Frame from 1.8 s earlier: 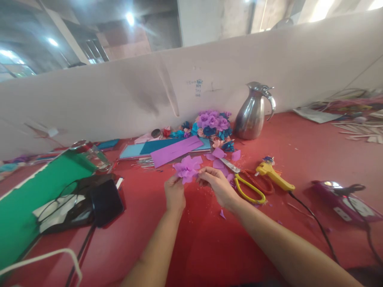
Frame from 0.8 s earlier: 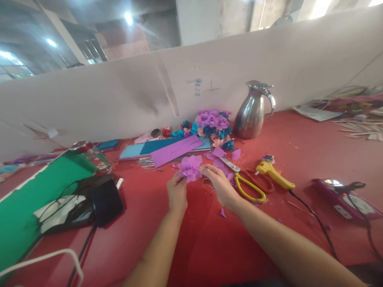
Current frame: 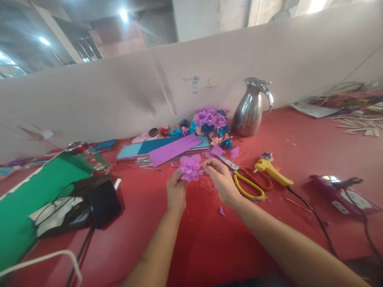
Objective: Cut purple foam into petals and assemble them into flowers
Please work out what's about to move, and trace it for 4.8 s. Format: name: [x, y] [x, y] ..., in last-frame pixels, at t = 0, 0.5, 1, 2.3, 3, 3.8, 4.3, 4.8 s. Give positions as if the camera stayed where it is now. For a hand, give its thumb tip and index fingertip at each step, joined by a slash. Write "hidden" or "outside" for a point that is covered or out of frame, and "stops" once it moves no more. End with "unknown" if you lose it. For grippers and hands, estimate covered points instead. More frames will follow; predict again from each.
left hand: [191, 176]/[192, 172] [189, 177]/[190, 172] [189, 175]/[191, 173] [192, 179]/[198, 177] [191, 174]/[193, 171] [195, 174]/[194, 171] [192, 176]/[195, 173] unknown
right hand: [204, 168]/[205, 170] [210, 163]/[210, 164] [204, 168]/[203, 170] [197, 176]/[195, 170] [204, 176]/[202, 168] [198, 181]/[193, 183] [196, 182]/[191, 186] [196, 178]/[192, 175]

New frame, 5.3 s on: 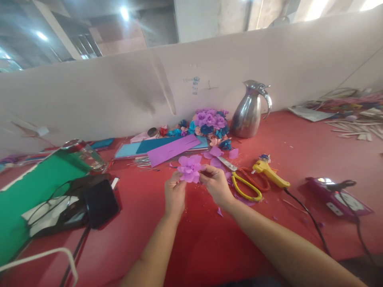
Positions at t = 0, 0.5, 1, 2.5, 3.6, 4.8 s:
purple foam flower: [190, 168] [190, 168] [189, 168] [205, 184] [196, 172] [190, 167]
left hand: [190, 175]/[192, 172] [188, 176]/[189, 171] [184, 175]/[188, 173] [201, 184]/[204, 186] [195, 178]/[194, 176] [192, 173]/[191, 171]
right hand: [195, 174]/[194, 176] [197, 177]/[193, 176] [198, 172]/[199, 170] [207, 162]/[201, 167] [208, 158]/[203, 162] [200, 174]/[198, 180]

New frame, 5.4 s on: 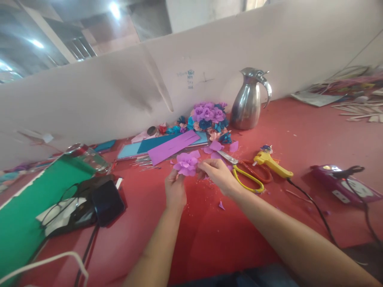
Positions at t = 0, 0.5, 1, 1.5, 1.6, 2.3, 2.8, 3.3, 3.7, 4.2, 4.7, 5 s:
purple foam petal: hidden hidden hidden hidden hidden hidden hidden [204, 158] [201, 162] [197, 168] [197, 162] [198, 156]
right hand: [198, 166]/[198, 176] [194, 174]/[193, 181] [194, 176]/[193, 178] [201, 176]/[198, 179] [201, 176]/[196, 177] [218, 159]/[212, 158] [213, 165]/[209, 166] [207, 158]/[206, 157] [208, 170]/[206, 171] [198, 172]/[202, 175] [197, 167]/[199, 170] [198, 160]/[200, 164]

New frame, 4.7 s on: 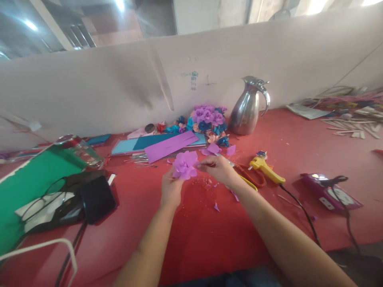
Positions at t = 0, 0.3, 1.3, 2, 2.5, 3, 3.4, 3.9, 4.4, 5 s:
purple foam flower: [185, 165] [184, 166] [185, 165] [185, 165] [184, 165] [183, 165] [184, 167] [185, 166] [181, 163] [176, 160]
right hand: [196, 167]/[198, 171] [198, 160]/[199, 165] [194, 166]/[194, 166] [196, 164]/[196, 164] [194, 166]/[193, 165] [193, 168]/[193, 167] [194, 168]/[194, 168] [194, 169]/[193, 169] [199, 163]/[201, 163] [197, 167]/[196, 168]

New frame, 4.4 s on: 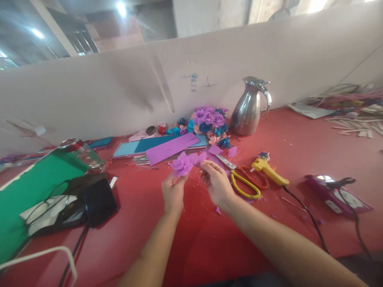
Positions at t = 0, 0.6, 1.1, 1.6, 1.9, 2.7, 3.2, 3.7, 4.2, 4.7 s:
purple foam flower: [182, 165] [177, 163] [171, 166] [178, 170] [185, 167] [191, 166] stops
yellow hot glue gun: [268, 170] [268, 170] [268, 170] [259, 165] [254, 171] [219, 193] [222, 189] [223, 189] [220, 191] [261, 160]
purple foam petal: [200, 159] [192, 163] [194, 176] [197, 186] [198, 189] [199, 188] [200, 188] [199, 188] [198, 189] [200, 185]
left hand: [188, 172]/[185, 169] [184, 170]/[181, 170] [194, 174]/[189, 172] [196, 181]/[193, 180] [197, 185]/[195, 185] [197, 190]/[198, 186] [197, 190]/[198, 185] [197, 190]/[198, 185] [197, 190]/[198, 186] [198, 185]/[198, 180]
right hand: [200, 166]/[202, 166] [198, 170]/[197, 170] [200, 171]/[196, 169] [267, 171]/[267, 167] [247, 180]/[249, 179] [217, 204]/[233, 206] [217, 199]/[223, 197] [217, 199]/[226, 201] [215, 203]/[221, 204] [262, 163]/[266, 159]

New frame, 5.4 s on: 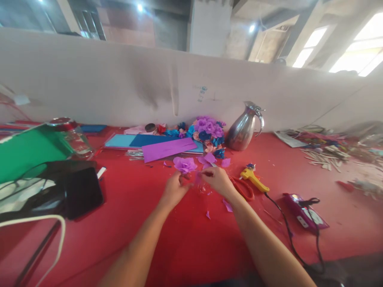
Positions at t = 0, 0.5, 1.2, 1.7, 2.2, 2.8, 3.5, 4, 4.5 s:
purple foam petal: [198, 178] [211, 160] [207, 162] [200, 165] [201, 164] hidden hidden hidden hidden
left hand: [192, 182]/[189, 179] [189, 176]/[192, 175] [195, 175]/[191, 173] [200, 176]/[194, 170] [202, 176]/[197, 168] [200, 176]/[194, 169] [196, 176]/[193, 173] stops
right hand: [201, 175]/[198, 179] [213, 162]/[211, 164] [208, 163]/[207, 166] [205, 165]/[203, 169] [204, 166]/[201, 171] [204, 167]/[200, 173] [202, 174]/[194, 169] [196, 175]/[192, 172] [196, 176]/[194, 181]

